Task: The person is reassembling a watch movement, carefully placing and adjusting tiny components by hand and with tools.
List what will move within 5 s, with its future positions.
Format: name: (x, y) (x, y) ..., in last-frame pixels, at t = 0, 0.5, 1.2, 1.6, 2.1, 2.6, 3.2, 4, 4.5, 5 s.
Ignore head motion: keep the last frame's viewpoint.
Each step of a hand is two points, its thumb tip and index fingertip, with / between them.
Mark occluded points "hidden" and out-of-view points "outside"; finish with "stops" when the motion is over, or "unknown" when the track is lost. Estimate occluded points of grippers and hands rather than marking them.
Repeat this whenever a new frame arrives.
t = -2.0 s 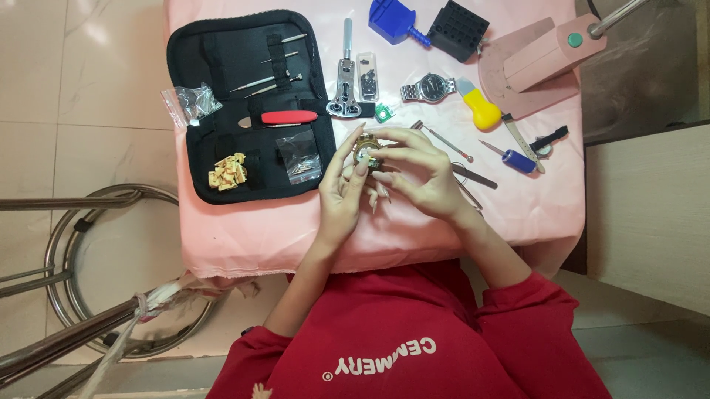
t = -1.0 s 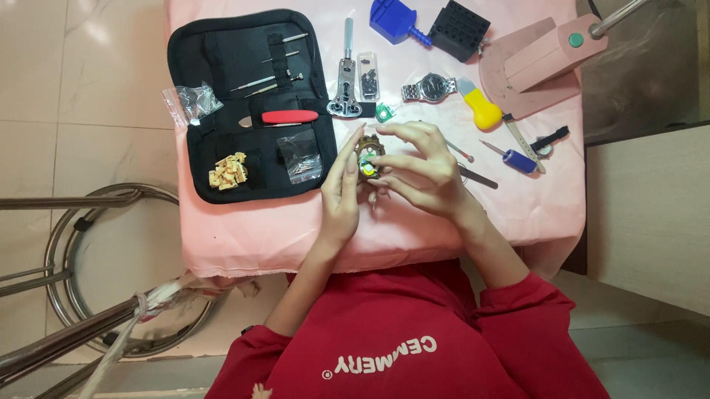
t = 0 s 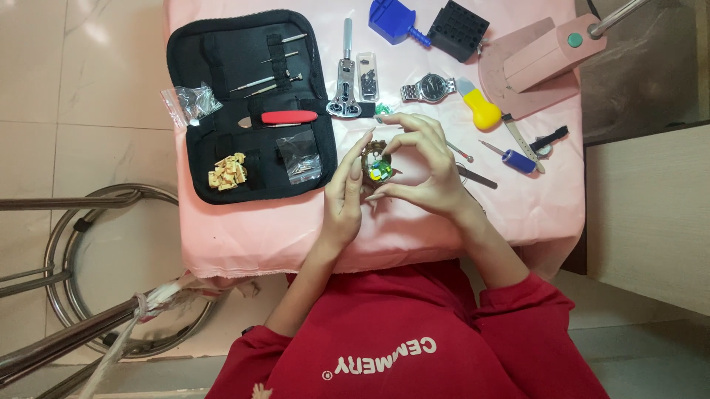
right hand: (369, 190)/(385, 152) (374, 185)/(384, 154) (372, 177)/(390, 148) (371, 179)/(392, 151) (376, 173)/(385, 152) stops

